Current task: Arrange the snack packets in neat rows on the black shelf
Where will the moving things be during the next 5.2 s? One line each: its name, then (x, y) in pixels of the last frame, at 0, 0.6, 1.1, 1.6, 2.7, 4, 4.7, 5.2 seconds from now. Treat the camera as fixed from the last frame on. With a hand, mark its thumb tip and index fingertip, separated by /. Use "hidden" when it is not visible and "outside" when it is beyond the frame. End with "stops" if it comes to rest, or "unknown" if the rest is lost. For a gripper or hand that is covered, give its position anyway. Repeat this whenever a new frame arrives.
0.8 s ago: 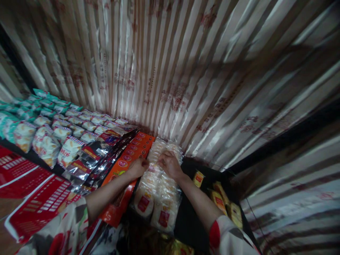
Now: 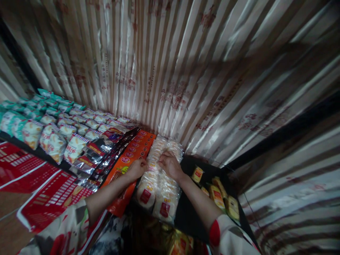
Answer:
row of clear-wrapped round rice crackers: (168, 184) (169, 184) (168, 186) (168, 185) (171, 185) (171, 172) stops
left hand: (148, 167)/(147, 167) (144, 164)/(143, 164) (143, 173)/(144, 174) (144, 180)/(143, 174) (146, 174)/(147, 167) (171, 141)/(172, 141) (171, 138)/(173, 139) unknown
right hand: (158, 161)/(159, 163) (158, 168)/(158, 170) (155, 173)/(155, 174) (155, 170)/(154, 172) (169, 165)/(166, 160) (181, 142)/(181, 142) (178, 142)/(180, 145) (178, 143)/(179, 143)

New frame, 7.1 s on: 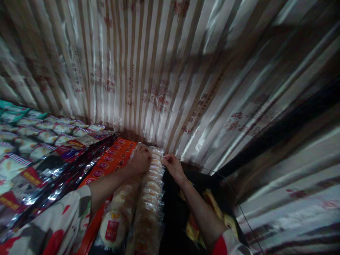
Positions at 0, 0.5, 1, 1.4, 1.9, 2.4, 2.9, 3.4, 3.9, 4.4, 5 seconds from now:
row of clear-wrapped round rice crackers: (150, 196) (150, 197) (149, 199) (150, 199) (149, 200) (149, 201) (149, 201) (149, 201) stops
left hand: (149, 159)/(150, 161) (148, 156)/(150, 158) (147, 164)/(149, 166) (146, 162)/(149, 164) (147, 163)/(149, 164) (148, 166)/(151, 169) (147, 164)/(149, 166) (146, 162)/(148, 164) (144, 167)/(146, 165) (146, 169)/(147, 171) (149, 173)/(148, 172)
right hand: (162, 158)/(165, 159) (162, 162)/(161, 165) (163, 160)/(162, 162) (162, 167)/(163, 168) (163, 164)/(162, 166) (162, 169)/(162, 168) (159, 169)/(159, 172) (161, 176)/(163, 180) (160, 176)/(161, 180) (159, 184)/(161, 189) (160, 180)/(160, 183)

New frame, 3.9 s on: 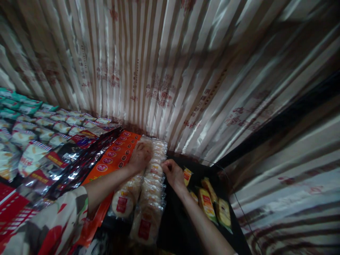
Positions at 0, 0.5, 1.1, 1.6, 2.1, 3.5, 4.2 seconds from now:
left hand: (149, 156)/(151, 154) (150, 158)/(152, 160) (153, 161)/(153, 160) (149, 162)/(152, 163) (150, 168)/(150, 169) (149, 175)/(151, 173) (148, 197)/(150, 196)
right hand: (164, 164)/(164, 168) (162, 171)/(164, 175) (164, 167)/(163, 170) (162, 178)/(163, 181) (165, 172)/(165, 175) (164, 185)/(162, 189) (161, 200)/(163, 205)

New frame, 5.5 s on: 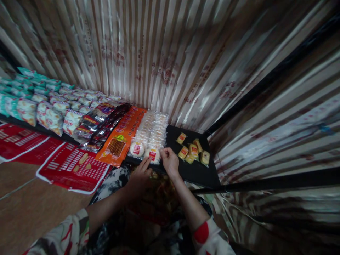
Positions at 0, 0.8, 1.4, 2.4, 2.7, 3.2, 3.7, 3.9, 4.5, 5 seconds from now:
left hand: (147, 177)/(152, 172) (142, 176)/(147, 169) (145, 151)/(140, 140) (155, 153)/(156, 142) (151, 153)/(153, 141) (151, 153)/(152, 141) (149, 154)/(150, 142) (148, 154)/(149, 142) (138, 193)/(147, 188) (147, 170)/(152, 163)
right hand: (162, 149)/(162, 153) (159, 159)/(159, 151) (154, 149)/(162, 140) (173, 120)/(169, 120) (170, 119)/(166, 119) (171, 120)/(166, 119) (173, 129)/(169, 126) (174, 137)/(170, 133) (176, 165)/(177, 157) (162, 156)/(162, 150)

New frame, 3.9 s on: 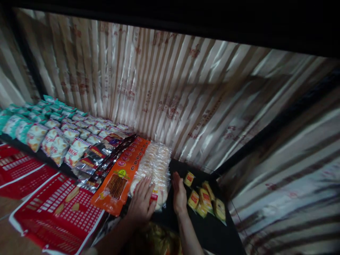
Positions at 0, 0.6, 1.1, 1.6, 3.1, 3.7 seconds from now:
left hand: (152, 200)/(154, 184) outside (151, 226)/(157, 214) (147, 223)/(158, 214) (142, 239)/(147, 231) outside
right hand: (182, 179)/(176, 172) (187, 221)/(187, 208) (170, 205)/(168, 194) (167, 205)/(167, 194) outside/(153, 253) outside/(160, 254)

